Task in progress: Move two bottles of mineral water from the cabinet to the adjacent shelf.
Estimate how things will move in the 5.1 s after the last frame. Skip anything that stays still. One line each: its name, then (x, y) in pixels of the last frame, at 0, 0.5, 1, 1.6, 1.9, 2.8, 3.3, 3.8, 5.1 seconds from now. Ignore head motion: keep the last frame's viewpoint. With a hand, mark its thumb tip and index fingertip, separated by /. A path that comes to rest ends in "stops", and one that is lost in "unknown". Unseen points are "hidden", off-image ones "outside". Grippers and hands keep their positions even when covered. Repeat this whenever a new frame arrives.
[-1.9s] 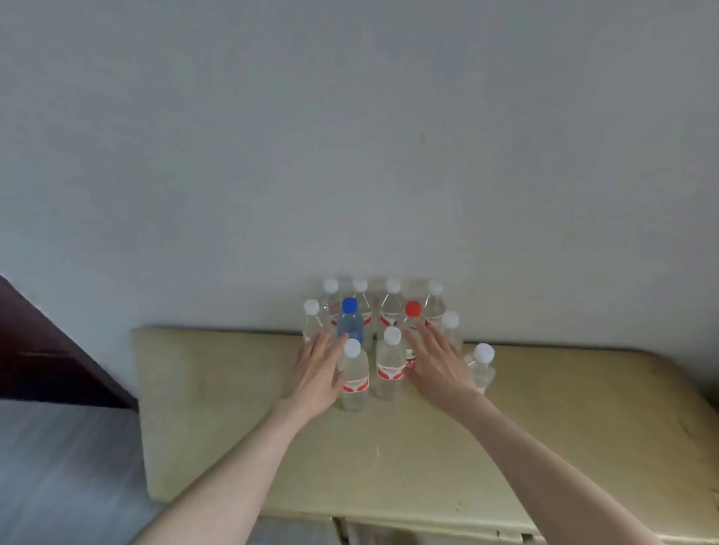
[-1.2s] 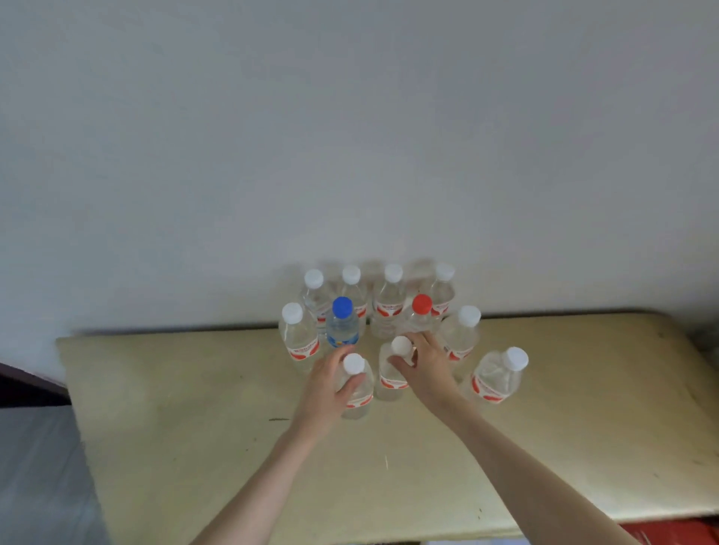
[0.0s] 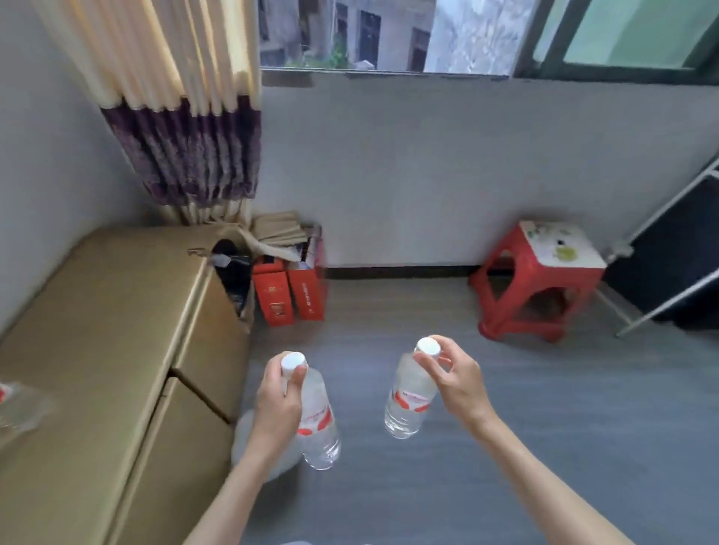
white-capped water bottle with red and white label: (311, 414) (630, 375) outside outside outside outside outside outside outside
white-capped water bottle with red and white label: (412, 391) outside outside outside outside outside outside outside outside
left hand: (302, 362)/(302, 356) (652, 332)/(656, 332) outside outside outside outside outside outside outside
right hand: (410, 353)/(417, 345) outside outside outside outside outside outside outside outside

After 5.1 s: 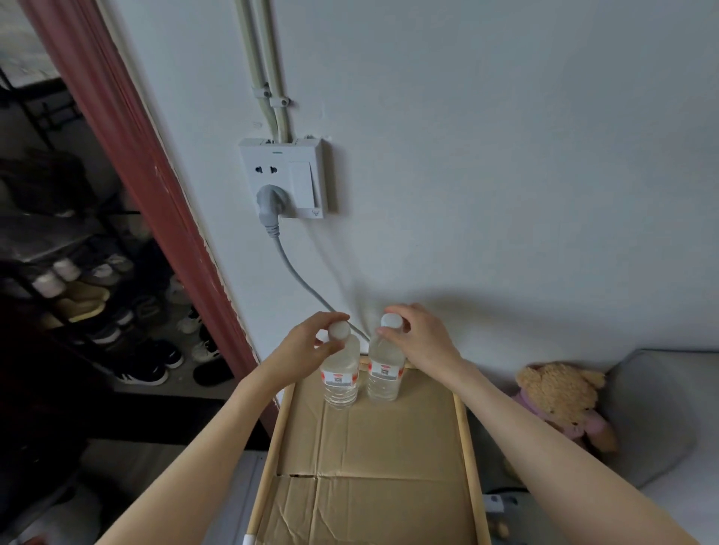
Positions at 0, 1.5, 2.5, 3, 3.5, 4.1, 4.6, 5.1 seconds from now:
white-capped water bottle with red and white label: (340, 369) (342, 344) (342, 344) (342, 348) (342, 348) hidden hidden hidden
white-capped water bottle with red and white label: (385, 361) (379, 344) (381, 345) (379, 349) (379, 349) hidden hidden hidden
left hand: (344, 341)/(351, 316) (342, 349)/(325, 315) (342, 379)/(340, 359) (332, 437)/(325, 397) outside unknown
right hand: (378, 325)/(381, 309) (369, 350)/(390, 311) (365, 381)/(379, 353) (370, 429)/(398, 387) outside/(320, 519) unknown

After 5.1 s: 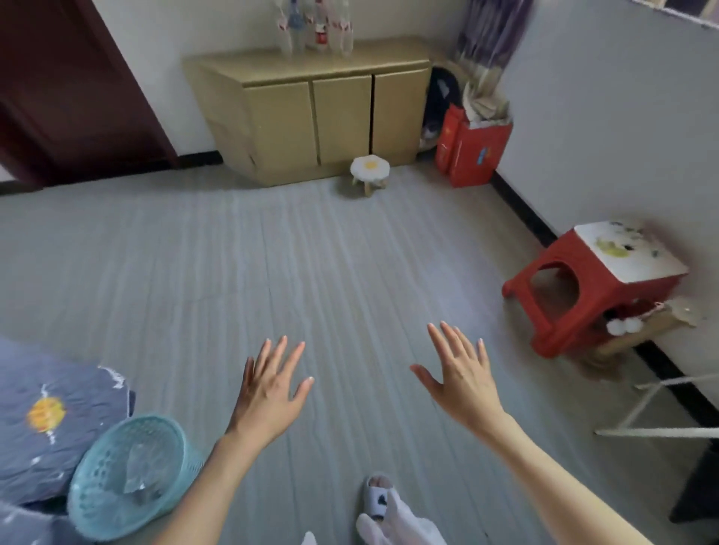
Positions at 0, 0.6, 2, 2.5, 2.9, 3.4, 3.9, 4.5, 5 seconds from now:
white-capped water bottle with red and white label: (335, 27) (335, 27) (335, 27) (335, 27) (335, 27) (337, 27) (333, 32) (345, 35) (367, 76)
white-capped water bottle with red and white label: (345, 30) (345, 30) (345, 30) (345, 30) (345, 30) (347, 29) (353, 32) (364, 45) (359, 91)
left hand: (308, 379)/(297, 342) (289, 179)/(280, 168) (281, 19)/(278, 18) (302, 7)/outside outside (337, 2)/outside (328, 6)/(332, 3) outside (366, 39)/(372, 36)
right hand: (413, 363)/(432, 333) (348, 172)/(359, 151) (311, 16)/(320, 13) (330, 8)/outside outside (347, 6)/(346, 1) (352, 10)/(356, 8) (362, 17)/(367, 12) (360, 53)/(365, 53)

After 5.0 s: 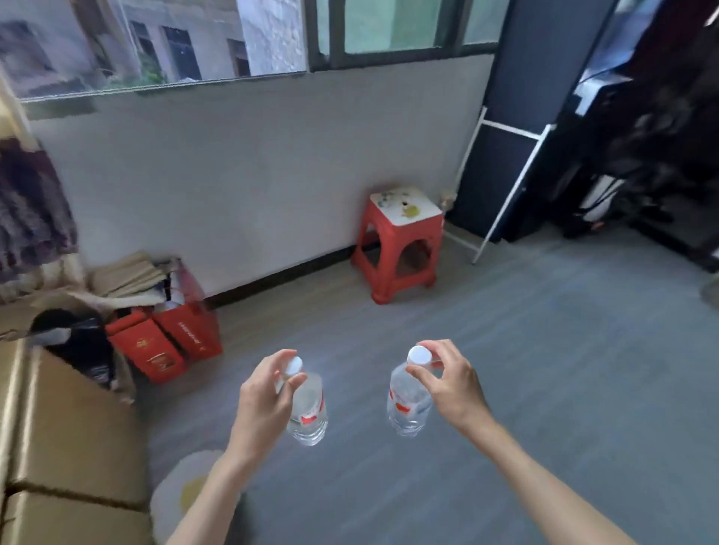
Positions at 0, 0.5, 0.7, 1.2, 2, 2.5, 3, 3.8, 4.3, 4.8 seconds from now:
white-capped water bottle with red and white label: (306, 405) (504, 334) (549, 298) (631, 264) outside outside outside outside stops
white-capped water bottle with red and white label: (410, 394) (584, 361) (634, 330) (710, 302) outside outside outside outside stops
left hand: (300, 377)/(298, 360) (529, 300)/(537, 286) (579, 265)/(586, 253) (669, 231)/(675, 225) outside outside outside outside outside outside
right hand: (404, 368)/(412, 352) (611, 326)/(623, 318) (665, 297)/(676, 292) outside outside outside outside outside outside outside

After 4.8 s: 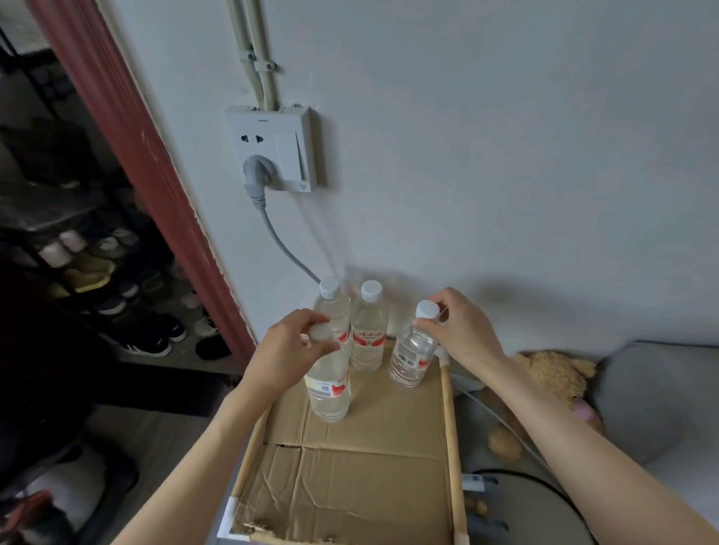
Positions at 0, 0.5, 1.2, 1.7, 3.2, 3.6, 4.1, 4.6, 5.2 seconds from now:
white-capped water bottle with red and white label: (327, 378) (331, 378) (325, 374) (330, 372) (327, 360) (326, 358) (326, 359) (326, 359) hidden
white-capped water bottle with red and white label: (413, 347) (408, 345) (406, 339) (411, 341) (413, 334) (415, 332) (406, 329) (406, 329) hidden
left hand: (338, 341)/(329, 319) (330, 342)/(329, 320) (337, 345)/(324, 318) (344, 413)/(323, 390) (339, 394)/(316, 369) (339, 396)/(316, 369) (269, 451)/(252, 411) outside unknown
right hand: (414, 318)/(428, 304) (413, 320)/(423, 304) (395, 341)/(409, 303) (384, 368)/(402, 343) (393, 364)/(409, 338) (388, 364)/(413, 341) (352, 437)/(364, 386) outside unknown

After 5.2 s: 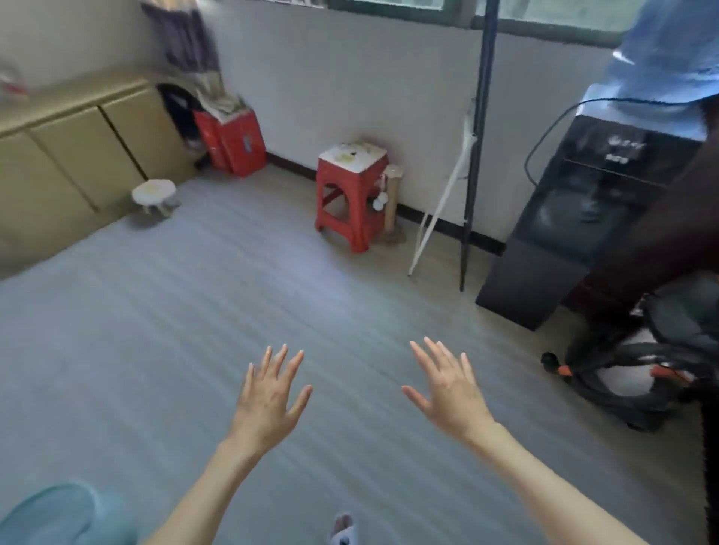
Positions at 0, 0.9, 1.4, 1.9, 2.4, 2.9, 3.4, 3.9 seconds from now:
left hand: (311, 375)/(299, 362) (62, 243)/(47, 243) (21, 187)/(11, 193) (2, 126)/outside outside outside outside outside
right hand: (405, 391)/(413, 349) (156, 206)/(152, 182) (88, 154)/(84, 136) (65, 108)/(63, 93) (34, 75)/(30, 63) outside outside outside

